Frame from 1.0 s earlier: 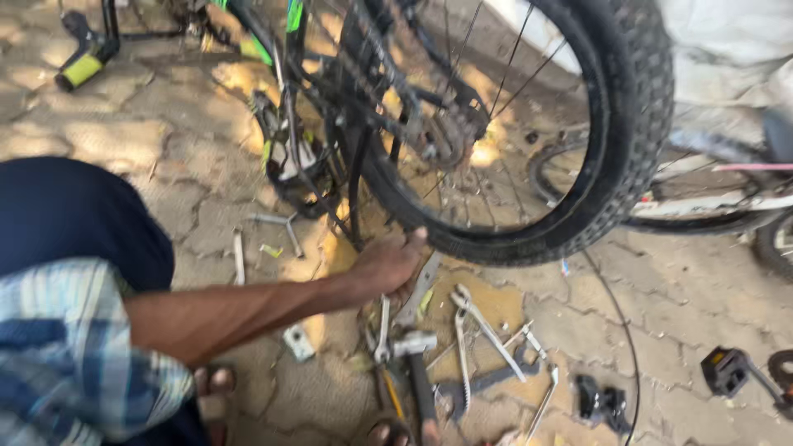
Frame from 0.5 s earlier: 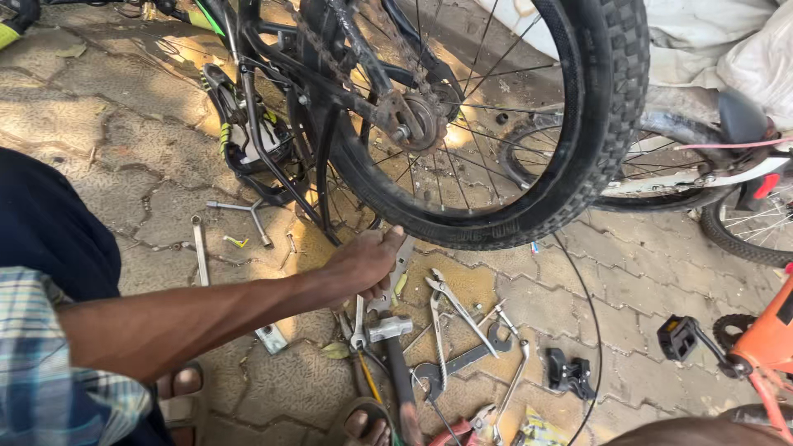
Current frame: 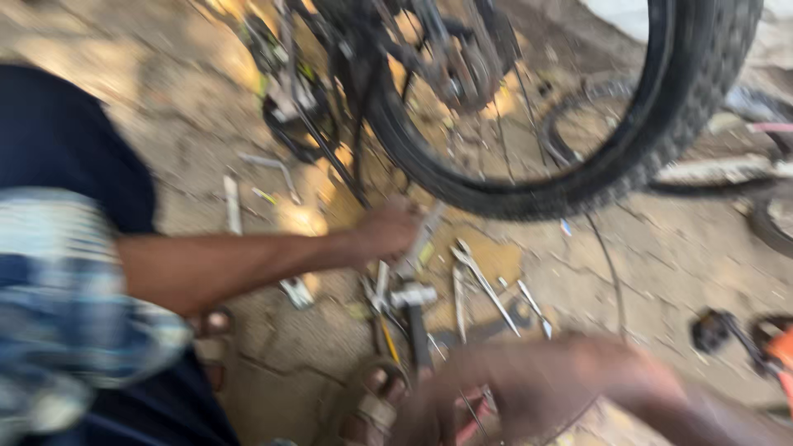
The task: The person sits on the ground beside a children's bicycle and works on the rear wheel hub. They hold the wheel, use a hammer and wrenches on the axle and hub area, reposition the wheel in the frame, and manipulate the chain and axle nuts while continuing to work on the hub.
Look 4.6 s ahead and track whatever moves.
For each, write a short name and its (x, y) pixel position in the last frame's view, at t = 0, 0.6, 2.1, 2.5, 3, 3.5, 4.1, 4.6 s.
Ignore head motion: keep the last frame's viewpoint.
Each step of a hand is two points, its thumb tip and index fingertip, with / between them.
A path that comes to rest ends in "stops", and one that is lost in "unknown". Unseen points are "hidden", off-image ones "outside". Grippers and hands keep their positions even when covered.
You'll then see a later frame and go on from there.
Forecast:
silver double open-end wrench: (380, 284) (380, 284) (448, 80) outside outside (468, 0) outside (494, 13)
silver slip-joint pliers: (471, 285) (471, 285) (534, 119) (534, 104) (521, 97) (530, 91) (529, 99) (527, 102)
left hand: (426, 217)/(417, 228) (369, 269)/(386, 257) (444, 95)/(454, 89) outside outside (487, 1)/(498, 6) outside (513, 6)/outside

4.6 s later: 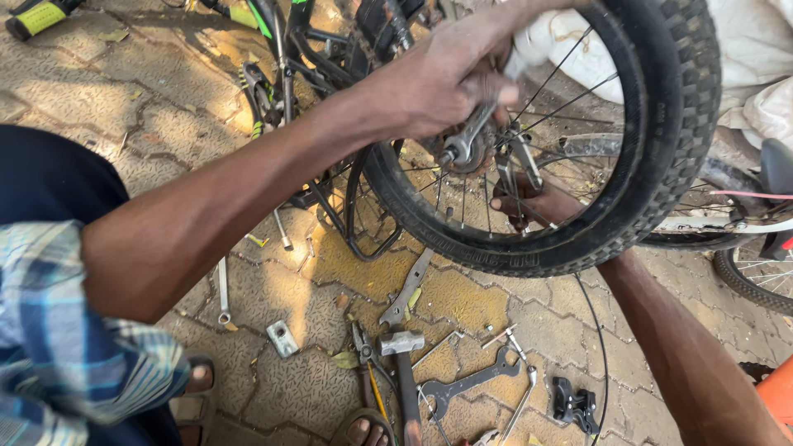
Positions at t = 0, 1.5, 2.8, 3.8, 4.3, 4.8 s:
silver double open-end wrench: (491, 102) (418, 190) (406, 180) (487, 132) (484, 89) (435, 107)
silver slip-joint pliers: (515, 168) (513, 170) (504, 167) (503, 162) stops
left hand: (505, 91)/(549, 16) (393, 204)/(403, 222) (374, 163)/(386, 189) (549, 132)/(535, 173) (485, 97)/(461, 76) (435, 55)/(416, 58)

